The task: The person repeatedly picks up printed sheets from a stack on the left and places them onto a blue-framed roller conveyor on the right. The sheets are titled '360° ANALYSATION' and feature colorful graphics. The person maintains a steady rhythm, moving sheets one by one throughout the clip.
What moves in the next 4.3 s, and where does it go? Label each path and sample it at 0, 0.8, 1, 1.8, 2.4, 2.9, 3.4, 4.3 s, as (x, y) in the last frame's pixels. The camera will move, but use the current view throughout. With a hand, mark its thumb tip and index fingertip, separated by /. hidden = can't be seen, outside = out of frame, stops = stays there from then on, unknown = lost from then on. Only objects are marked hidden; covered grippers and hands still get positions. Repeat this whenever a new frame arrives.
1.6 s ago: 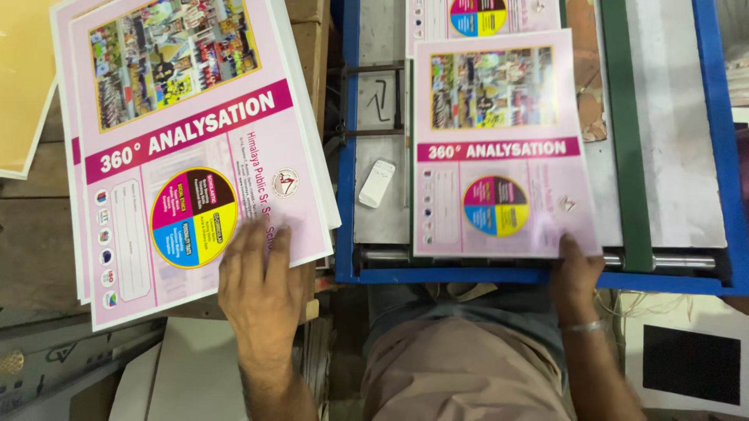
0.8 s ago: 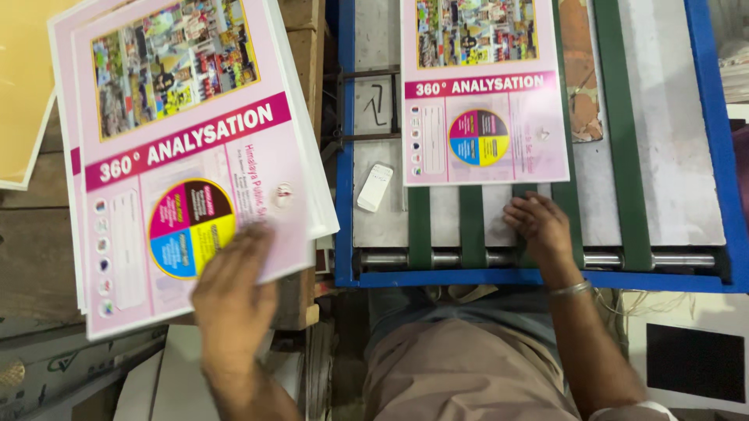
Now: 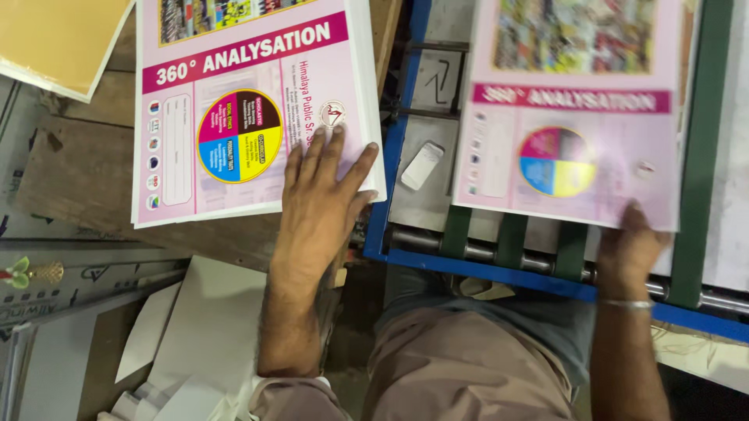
pink printed sheet: (573, 94) (551, 114) (558, 93) outside outside outside hidden hidden
pink printed sheet: (252, 82) (262, 79) (266, 74) (438, 87) (553, 152) (564, 98) outside outside
pink printed sheet: hidden hidden hidden (223, 71) (265, 76) (266, 84) (291, 89) (546, 150)
pink printed sheet: hidden hidden hidden hidden hidden hidden (162, 72) (274, 72)
left hand: (373, 196)/(372, 146) (329, 210)/(330, 176) (325, 214)/(323, 174) (426, 252)/(405, 200) (340, 202)/(334, 169) (341, 210)/(338, 178) (369, 224)/(370, 182) (336, 206)/(331, 171)
right hand: (625, 204)/(652, 178) (597, 210)/(607, 216) (581, 199)/(574, 194) (526, 209)/(523, 187) (597, 262)/(604, 252) (588, 201)/(589, 192) (509, 228)/(494, 204) (599, 253)/(605, 242)

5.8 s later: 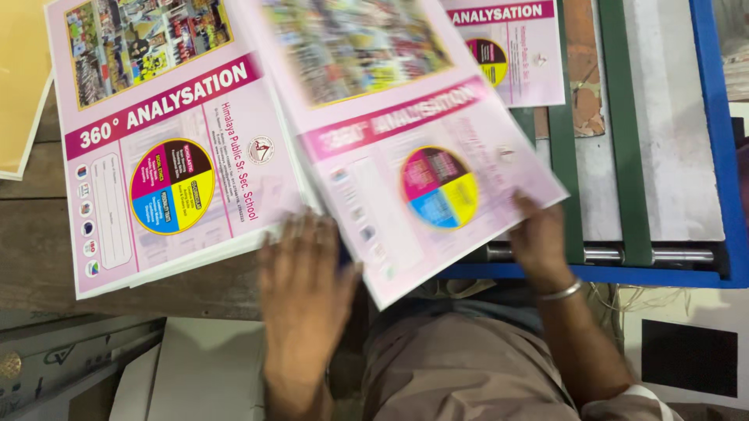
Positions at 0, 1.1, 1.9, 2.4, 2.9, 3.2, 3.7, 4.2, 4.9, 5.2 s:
pink printed sheet: (400, 126) (489, 93) outside outside outside hidden hidden hidden hidden hidden
pink printed sheet: (166, 119) (189, 138) (344, 120) (507, 116) (501, 99) outside stops
pink printed sheet: hidden hidden (133, 138) (189, 126) (197, 131) (191, 132) (333, 118) (526, 107) (517, 91) (519, 26)
pink printed sheet: hidden hidden hidden hidden hidden hidden (130, 132) (187, 119) (212, 132) (208, 130)
left hand: (362, 263)/(326, 221) (280, 247)/(273, 220) (417, 278)/(398, 233) (284, 240)/(281, 206) (305, 241)/(283, 210) (272, 256)/(269, 210) (446, 275)/(423, 223) (293, 230)/(284, 193) (304, 237)/(293, 210) (298, 259)/(285, 215)
right hand: (515, 192)/(515, 172) (538, 178)/(536, 171) (458, 205)/(447, 189) (579, 209)/(584, 195) (555, 194)/(563, 185) (524, 189)/(518, 184) (448, 225)/(436, 199) (582, 199)/(590, 183) (552, 194)/(557, 184) (535, 196)/(528, 191)

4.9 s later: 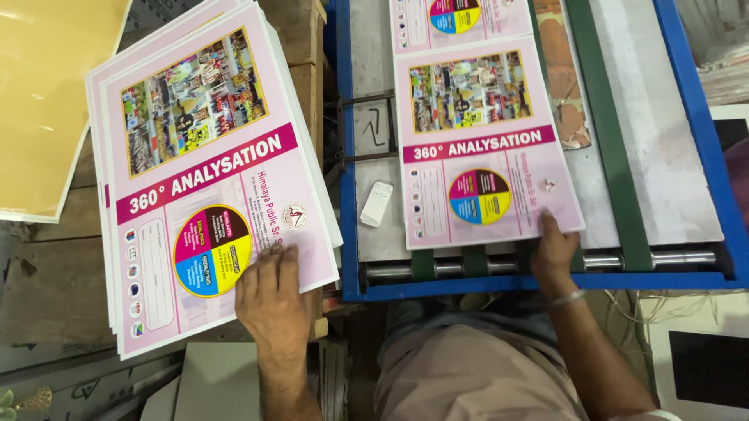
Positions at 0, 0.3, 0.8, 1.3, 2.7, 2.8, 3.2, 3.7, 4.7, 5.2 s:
pink printed sheet: (482, 141) (473, 95) (473, 95) (473, 95) hidden hidden hidden hidden hidden hidden
pink printed sheet: (211, 181) (207, 182) (316, 170) (497, 136) (488, 78) (488, 78) (488, 78) (488, 78) hidden hidden
pink printed sheet: hidden hidden (156, 196) (199, 177) (318, 168) (339, 149) (496, 132) (482, 169) (464, 38) (464, 38)
pink printed sheet: hidden hidden hidden hidden (155, 179) (155, 179) (199, 168) (211, 170) (320, 160) (504, 147)
left hand: (302, 269)/(291, 244) (297, 292)/(283, 250) (432, 286)/(421, 246) (301, 274)/(293, 234) (447, 292)/(427, 242) (423, 286)/(396, 239) (297, 263)/(287, 228) (302, 264)/(288, 238) (451, 294)/(427, 245) (310, 238)/(289, 206)
right hand: (544, 212)/(549, 202) (528, 214)/(521, 209) (441, 245)/(423, 224) (568, 207)/(575, 192) (436, 255)/(422, 231) (461, 234)/(454, 210) (565, 202)/(573, 186) (549, 253)/(554, 239) (461, 237)/(452, 206) (579, 219)/(590, 197)

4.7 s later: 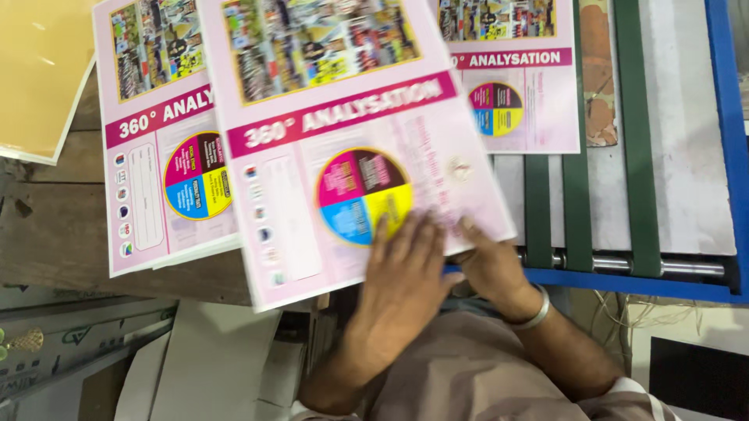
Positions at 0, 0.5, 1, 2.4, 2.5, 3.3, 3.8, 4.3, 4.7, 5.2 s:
pink printed sheet: (346, 123) (523, 140) (500, 161) (494, 2) (494, 2) (494, 2) hidden hidden hidden hidden
pink printed sheet: (161, 129) (161, 129) (225, 121) (497, 121) (515, 126) (499, 116) (519, 49) stops
pink printed sheet: hidden hidden hidden (207, 111) (212, 113) (227, 130) (219, 127) (394, 128) (514, 137) (498, 129)
pink printed sheet: hidden hidden hidden hidden hidden hidden hidden (197, 120) (218, 118) (228, 125)
left hand: (456, 278)/(437, 227) (320, 209)/(303, 174) (310, 234)/(308, 197) (310, 225)/(302, 195) (303, 227)/(302, 199) (314, 244)/(308, 211) (283, 241)/(274, 205) (351, 243)/(324, 207) (303, 227)/(300, 204) (315, 240)/(297, 209)
right hand: (470, 225)/(463, 194) (587, 222)/(600, 201) (558, 253)/(564, 239) (568, 200)/(571, 189) (576, 213)/(583, 198) (552, 205)/(557, 194) (476, 226)/(459, 212) (517, 202)/(511, 188) (581, 228)/(588, 214) (560, 217)/(570, 210)

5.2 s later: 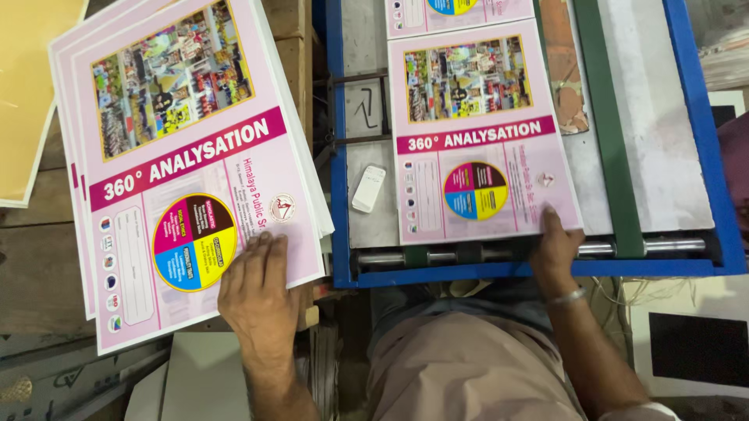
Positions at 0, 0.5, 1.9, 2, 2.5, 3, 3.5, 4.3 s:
pink printed sheet: (477, 132) (457, 12) (457, 12) (457, 12) hidden hidden hidden hidden
pink printed sheet: (191, 167) (182, 171) (478, 141) (477, 129) (486, 69) (486, 69) (486, 69) hidden
pink printed sheet: hidden hidden (184, 163) (186, 164) (177, 165) (367, 121) (487, 157) (475, 95)
pink printed sheet: hidden hidden hidden hidden hidden (162, 142) (183, 146) (189, 157)
left hand: (302, 264)/(279, 237) (267, 288)/(262, 241) (286, 255)/(272, 224) (295, 258)/(274, 226) (247, 266)/(237, 232) (377, 267)/(344, 224) (282, 254)/(277, 224) (270, 279)/(267, 230)
right hand: (549, 209)/(559, 201) (507, 196)/(505, 189) (546, 225)/(552, 211) (543, 209)/(549, 196) (488, 213)/(478, 204) (485, 201)/(482, 179) (557, 241)/(564, 223) (519, 203)/(511, 195)

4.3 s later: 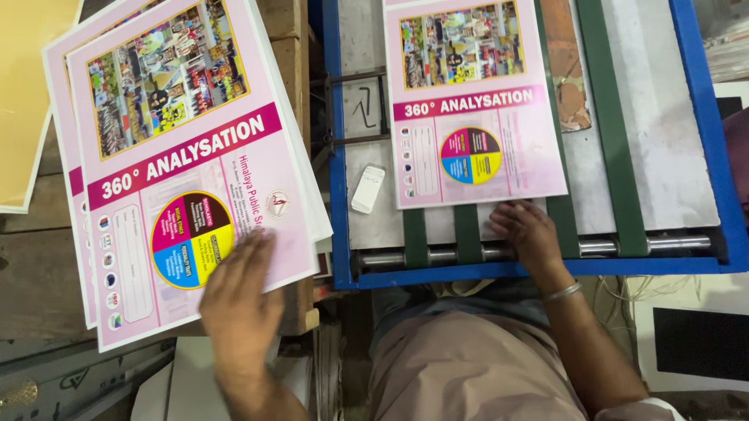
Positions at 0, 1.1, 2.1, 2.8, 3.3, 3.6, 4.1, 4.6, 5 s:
pink printed sheet: (190, 165) (487, 146) (450, 13) (450, 13) (450, 13) (450, 13) hidden hidden hidden
pink printed sheet: hidden (180, 156) (176, 166) (431, 132) (476, 153) (470, 122) (507, 57) stops
pink printed sheet: hidden hidden hidden (168, 147) (180, 144) (177, 148) (184, 147) (339, 137) (497, 124)
left hand: (270, 284)/(267, 237) (277, 262)/(273, 232) (250, 271)/(243, 233) (304, 247)/(270, 212) (275, 246)/(271, 222) (271, 249)/(267, 225) (257, 252)/(247, 219) (450, 281)/(435, 245) (284, 226)/(274, 196)
right hand: (518, 207)/(510, 199) (563, 226)/(570, 209) (501, 220)/(492, 212) (533, 192)/(532, 179) (557, 254)/(562, 241) (539, 216)/(542, 205) (529, 196)/(526, 188) (452, 230)/(436, 211) (556, 203)/(562, 193)

